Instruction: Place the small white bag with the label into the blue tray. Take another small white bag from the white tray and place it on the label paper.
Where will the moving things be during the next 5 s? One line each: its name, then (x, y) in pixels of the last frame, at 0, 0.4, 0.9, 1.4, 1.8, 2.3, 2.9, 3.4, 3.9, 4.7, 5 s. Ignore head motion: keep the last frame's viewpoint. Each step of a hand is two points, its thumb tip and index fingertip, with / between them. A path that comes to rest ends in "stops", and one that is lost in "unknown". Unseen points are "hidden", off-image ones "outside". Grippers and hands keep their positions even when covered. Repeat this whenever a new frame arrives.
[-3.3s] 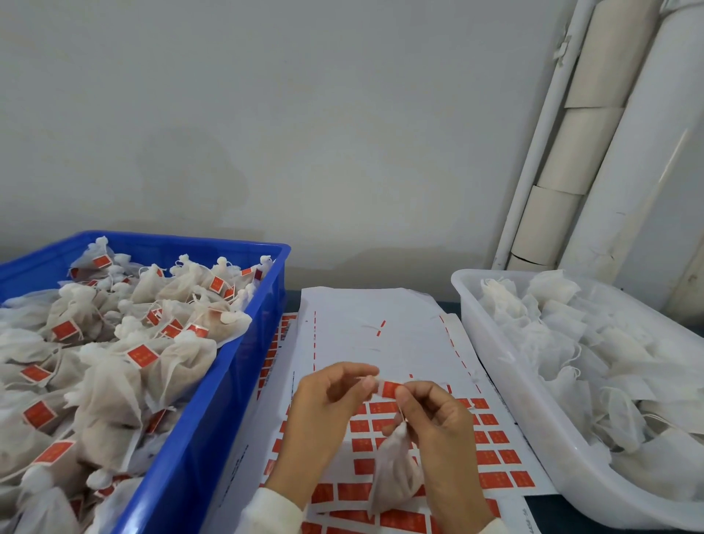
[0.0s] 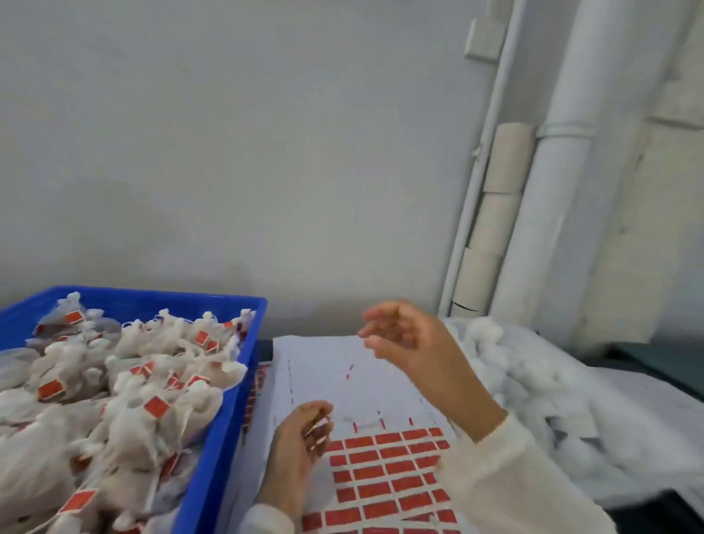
small white drawstring bag: hidden (544, 432) (544, 436) (548, 435) (550, 427) (551, 433) (500, 368) (379, 462) (360, 461) (368, 461) (368, 462)

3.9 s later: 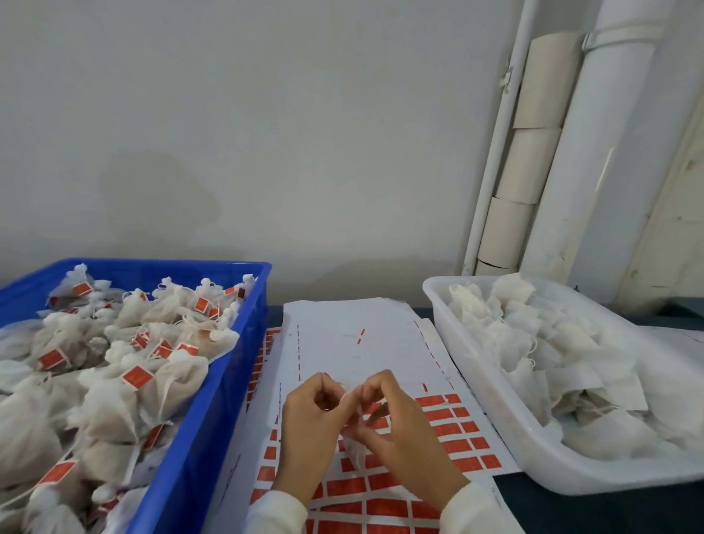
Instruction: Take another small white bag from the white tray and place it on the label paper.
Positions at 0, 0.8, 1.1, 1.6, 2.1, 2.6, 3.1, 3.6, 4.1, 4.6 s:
small white drawstring bag: (355, 432) (366, 431) (366, 432) (356, 433) (352, 435) (346, 416) (350, 436) (368, 452) (362, 448) (356, 451)
left hand: (357, 387)/(352, 399) (384, 398)/(372, 393) (378, 392)/(375, 392) (360, 393)/(357, 394) (365, 402)/(355, 405) (349, 385)/(358, 384) (361, 401)/(363, 410) (386, 405)/(394, 418) (365, 399)/(381, 412) (373, 401)/(382, 411)
right hand: (339, 418)/(356, 403) (377, 392)/(374, 398) (384, 391)/(379, 397) (409, 385)/(407, 400) (416, 380)/(414, 394) (377, 404)/(381, 416) (355, 442)/(352, 444) (371, 397)/(372, 405) (373, 399)/(370, 406) (369, 407)/(366, 409)

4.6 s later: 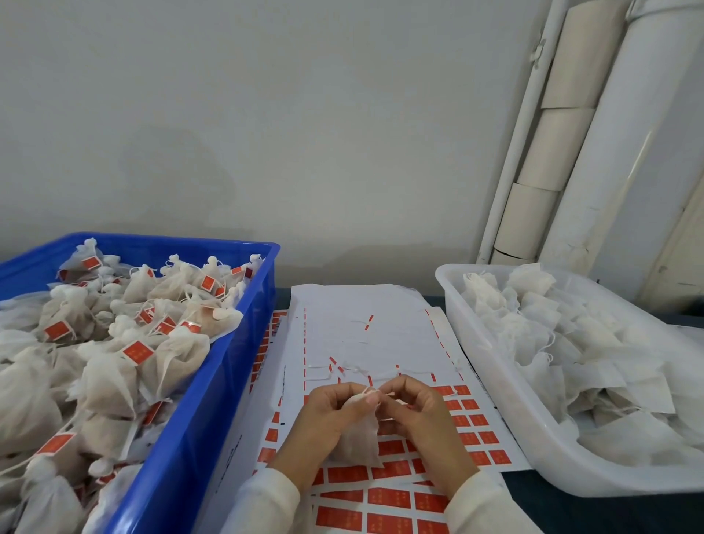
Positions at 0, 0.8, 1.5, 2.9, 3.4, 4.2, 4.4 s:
small white drawstring bag: (360, 438) (356, 435) (346, 411) (352, 430) (353, 432) stops
left hand: (378, 389)/(388, 399) (370, 388)/(371, 406) (361, 375)/(372, 378) (350, 379)/(359, 392) (350, 387)/(372, 403) (359, 390)/(376, 406) (361, 391)/(371, 405)
right hand: (374, 394)/(372, 396) (418, 369)/(410, 381) (365, 417)/(362, 425) (368, 400)/(360, 403) (368, 398)/(364, 402) stops

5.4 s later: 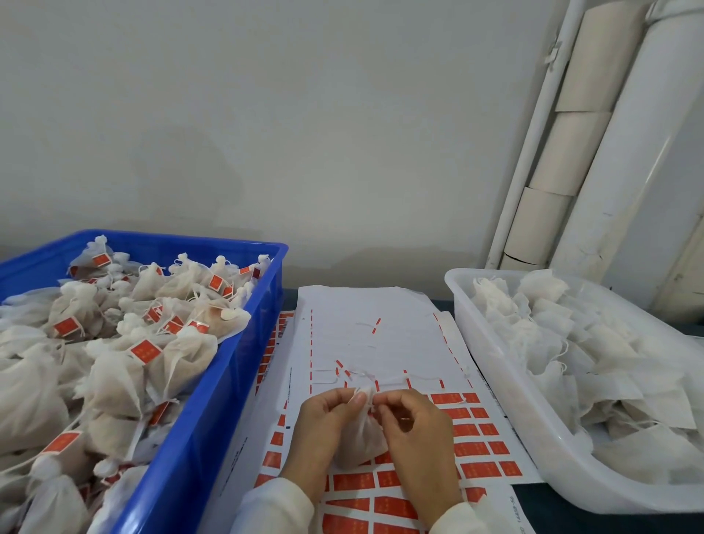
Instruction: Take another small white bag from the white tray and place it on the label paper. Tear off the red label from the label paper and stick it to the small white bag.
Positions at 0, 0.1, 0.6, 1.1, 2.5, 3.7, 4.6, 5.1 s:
small white drawstring bag: (361, 436) (361, 436) (365, 438) (365, 437) (356, 433) (363, 440) (282, 456) (290, 458)
left hand: (364, 392)/(369, 394) (364, 392)/(368, 393) (370, 391)/(374, 396) (371, 393)/(375, 396) (355, 383)/(356, 388) (372, 391)/(374, 405) (284, 409)/(286, 416) (303, 399)/(304, 406)
right hand: (376, 401)/(370, 394) (377, 400)/(370, 394) (374, 403)/(373, 400) (374, 413)/(378, 416) (402, 389)/(403, 404) (388, 415)/(385, 418) unknown

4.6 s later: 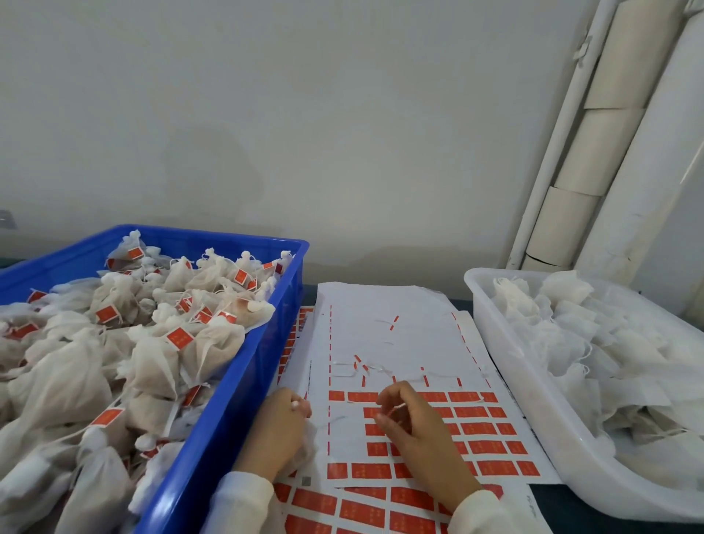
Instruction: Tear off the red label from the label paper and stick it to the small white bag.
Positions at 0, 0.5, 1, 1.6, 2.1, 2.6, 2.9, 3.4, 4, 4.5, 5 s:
small white drawstring bag: (303, 444) (310, 446) (297, 438) (306, 454) (329, 441) (327, 449) (326, 449) (324, 450) (322, 458) stops
red label: (337, 470) (337, 470) (337, 470) (337, 470) hidden hidden hidden hidden hidden hidden (343, 410)
left hand: (305, 399)/(306, 406) (322, 390)/(323, 398) (289, 380)/(294, 384) (342, 389)/(338, 397) (348, 382)/(359, 381) (355, 389)/(363, 383) (353, 393)/(355, 405) (354, 396)/(354, 403) (357, 402)/(359, 396) (355, 404)/(362, 405) (355, 401)/(361, 402)

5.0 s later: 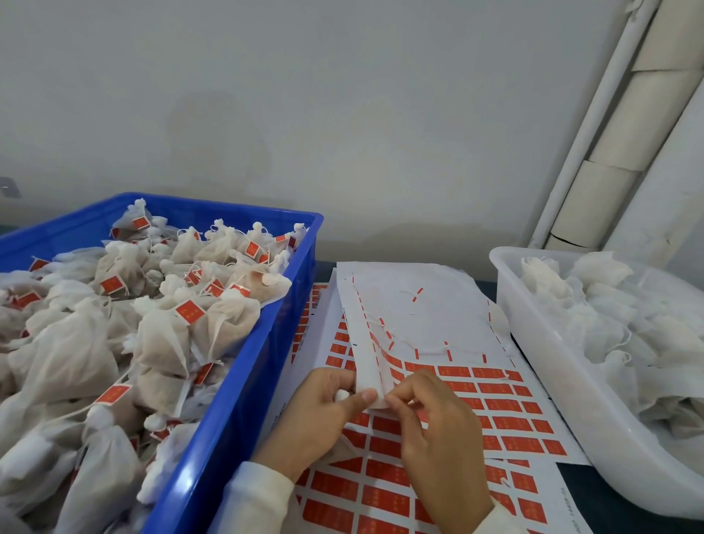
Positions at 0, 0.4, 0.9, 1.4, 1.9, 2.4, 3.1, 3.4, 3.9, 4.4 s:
small white drawstring bag: (342, 447) (339, 448) (340, 447) (341, 446) (332, 438) (321, 433) (397, 447) (389, 437) (402, 440) (401, 441)
red label: (386, 400) (390, 395) (394, 397) (398, 400) (415, 396) (435, 389) (492, 343) (466, 354) (490, 347) (468, 350)
left hand: (379, 384)/(386, 385) (372, 382)/(378, 382) (377, 384)/(381, 375) (375, 384)/(375, 375) (353, 379)/(357, 375) (338, 361)/(334, 375) (417, 380)/(422, 376) (398, 355)/(400, 354) (416, 357)/(422, 373) (408, 352)/(413, 358)
right hand: (381, 400)/(387, 409) (385, 385)/(390, 397) (368, 402)/(379, 400) (389, 388)/(392, 400) (428, 379)/(421, 395) (445, 376)/(434, 384) (474, 358)/(459, 355) (392, 422)/(408, 404) (449, 373)/(432, 396) (418, 390)/(419, 401)

